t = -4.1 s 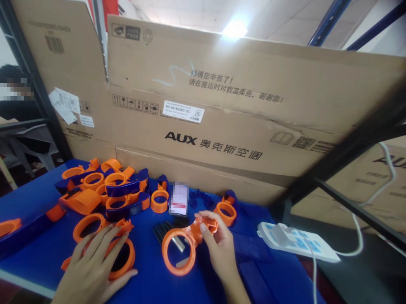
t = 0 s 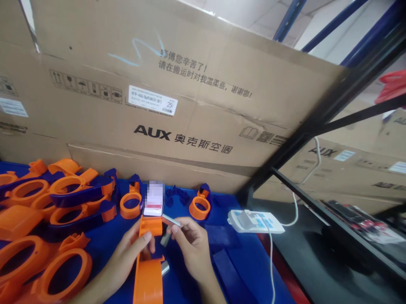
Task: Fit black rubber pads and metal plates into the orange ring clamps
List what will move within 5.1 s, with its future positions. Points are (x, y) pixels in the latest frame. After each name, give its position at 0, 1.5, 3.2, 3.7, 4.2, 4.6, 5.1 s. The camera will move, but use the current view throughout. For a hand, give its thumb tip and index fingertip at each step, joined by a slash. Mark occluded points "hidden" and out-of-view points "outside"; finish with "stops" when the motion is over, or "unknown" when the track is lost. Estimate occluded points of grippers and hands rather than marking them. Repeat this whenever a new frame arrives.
orange ring clamp: (149, 263) (134, 269) (124, 252) (137, 259) (145, 267) (144, 266) (129, 265)
thin metal plate: (171, 221) (171, 227) (132, 203) (141, 208) (155, 222) (154, 222) (142, 213)
black rubber pad: hidden hidden hidden (169, 220) (158, 229) (158, 229) (142, 219)
left hand: (151, 229)/(154, 236) (149, 230)/(141, 252) (129, 211)/(126, 230) (140, 217)/(138, 237) (158, 234)/(160, 223) (159, 235)/(161, 227) (139, 217)/(136, 245)
right hand: (173, 223)/(170, 226) (173, 227)/(173, 233) (167, 234)/(162, 225) (172, 227)/(170, 220) (167, 235)/(163, 224) (166, 237)/(160, 225) (178, 232)/(167, 220)

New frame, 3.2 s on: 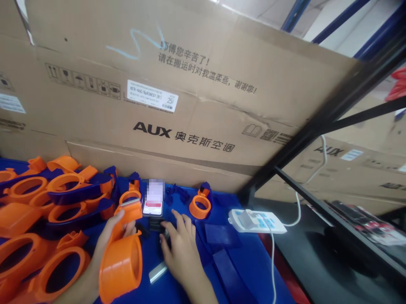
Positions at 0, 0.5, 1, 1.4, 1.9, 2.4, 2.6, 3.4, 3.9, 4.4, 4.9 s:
orange ring clamp: (122, 251) (136, 259) (143, 267) (143, 266) (128, 264) (128, 263) (128, 265) (112, 260) (116, 260) (126, 268) (127, 267)
thin metal plate: (131, 202) (140, 207) (155, 221) (154, 222) (141, 212) (139, 212) (140, 212) (133, 209) (129, 207) (140, 213) (142, 214)
black rubber pad: hidden (168, 219) (157, 228) (157, 229) (142, 217) (140, 218) (141, 218) (126, 210) (131, 213) (141, 219) (142, 220)
left hand: (128, 209)/(125, 228) (139, 216)/(137, 236) (157, 234)/(160, 222) (158, 235)/(161, 226) (138, 216)/(135, 244) (136, 212)/(133, 243) (137, 217)/(134, 246) (121, 207)/(129, 225) (125, 208)/(124, 241) (137, 215)/(133, 244) (138, 216)/(135, 244)
right hand: (167, 233)/(162, 224) (172, 226)/(170, 219) (166, 234)/(162, 224) (165, 236)/(160, 225) (178, 231)/(167, 219) (171, 234)/(167, 228) (171, 231)/(166, 231) (170, 232)/(165, 227) (169, 234)/(165, 234) (172, 210)/(172, 196) (175, 206)/(177, 200)

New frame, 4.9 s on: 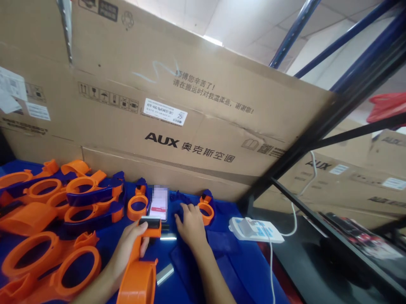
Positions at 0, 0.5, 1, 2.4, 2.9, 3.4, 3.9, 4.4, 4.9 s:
orange ring clamp: (138, 268) (138, 265) hidden (136, 260) (136, 263) (141, 266) (141, 266) (143, 266) (149, 265)
thin metal plate: (150, 218) (150, 217) hidden (143, 212) (147, 218) (148, 220) (148, 220) (149, 222) hidden
black rubber pad: (151, 224) (150, 223) hidden (144, 218) (148, 224) (148, 227) (147, 227) (148, 229) (157, 235)
small blue plastic cap: hidden (183, 214) (168, 226) (166, 223) (162, 228) (164, 233) (162, 232) (162, 234) (163, 249)
right hand: (179, 212)/(180, 207) (178, 212)/(179, 212) (164, 226)/(164, 216) (162, 230)/(164, 212) (160, 240)/(161, 218) (162, 241)/(160, 221) (162, 240)/(159, 221) (159, 252)/(159, 216) (165, 244)/(162, 219)

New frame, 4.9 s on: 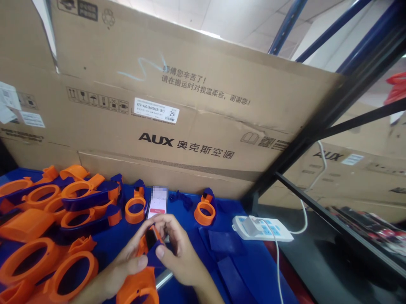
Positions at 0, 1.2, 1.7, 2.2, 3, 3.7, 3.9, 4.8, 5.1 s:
orange ring clamp: (140, 271) (139, 265) (137, 263) (144, 263) (151, 256) (153, 251) (154, 252) (145, 232) (143, 232)
small blue plastic cap: (156, 253) (136, 225) (133, 221) (137, 227) (139, 228) (142, 230) stops
long blue plastic cover: hidden hidden (198, 233) (194, 221) (162, 235) (166, 234) (165, 234) (153, 255) (150, 254)
left hand: (144, 251)/(160, 217) (140, 227)/(151, 215) (138, 224)/(149, 210) (142, 232)/(150, 215) (144, 230)/(145, 214) (142, 232)/(139, 211) (143, 232)/(139, 210) (145, 232)/(142, 218) (144, 233)/(139, 221)
right hand: (157, 248)/(155, 221) (179, 215)/(176, 207) (193, 237)/(198, 225) (189, 218)/(189, 226) (156, 241)/(155, 212) (158, 238)/(156, 214) (159, 239)/(158, 214) (145, 263)/(146, 231) (142, 265)/(144, 236)

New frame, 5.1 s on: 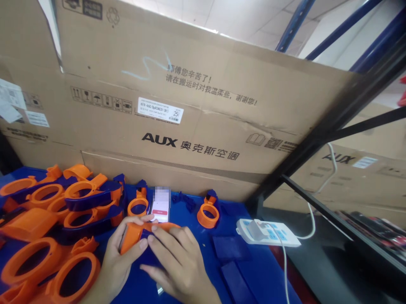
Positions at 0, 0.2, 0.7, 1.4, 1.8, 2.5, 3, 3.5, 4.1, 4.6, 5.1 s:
orange ring clamp: (146, 234) (145, 234) (160, 245) (165, 266) outside outside (122, 276) (122, 261) (116, 272) stops
orange ring clamp: (65, 283) (65, 283) (65, 283) (65, 283) (65, 283) (65, 283) (65, 283) (65, 283) (55, 290) outside outside
thin metal plate: hidden hidden hidden (165, 203) (135, 235) hidden hidden hidden hidden hidden hidden
black rubber pad: hidden hidden hidden (164, 210) (135, 241) hidden hidden hidden hidden hidden hidden
small blue plastic cap: (146, 231) (146, 231) (155, 232) hidden hidden hidden hidden hidden hidden hidden hidden
long blue plastic cover: (153, 258) (152, 257) (175, 232) (164, 232) (140, 271) hidden hidden hidden hidden hidden hidden
left hand: (146, 235)/(141, 223) (146, 233)/(141, 223) (138, 236)/(144, 213) (148, 239)/(153, 213) (111, 284)/(127, 248) (91, 284)/(114, 249) (105, 252)/(122, 229) (118, 243)/(121, 223) outside/(43, 280) outside/(66, 299) (75, 264)/(71, 272)
right hand: (145, 269)/(147, 239) (144, 268)/(147, 237) (169, 237)/(167, 216) (174, 226)/(170, 248) (149, 253)/(166, 272) (156, 245)/(152, 256) (167, 235)/(162, 243) (169, 234)/(164, 241) (170, 234)/(164, 240) (171, 233)/(165, 240) (168, 238)/(161, 237)

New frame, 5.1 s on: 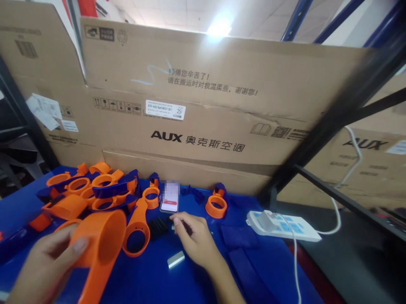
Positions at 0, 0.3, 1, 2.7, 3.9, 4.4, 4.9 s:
orange ring clamp: (98, 258) (168, 233) (193, 217) (154, 198) (156, 204) (163, 216) (163, 223)
left hand: (104, 229)/(101, 237) (155, 207)/(161, 214) (151, 237)/(156, 232) (159, 195)/(161, 208) (161, 198)/(163, 209) (171, 206)/(172, 219) (171, 208)/(172, 224)
right hand: (176, 220)/(170, 219) (165, 243)/(178, 203) (191, 205)/(194, 217) (184, 229)/(179, 228) (184, 224)/(182, 225) (195, 200)/(193, 206) (193, 201)/(192, 209)

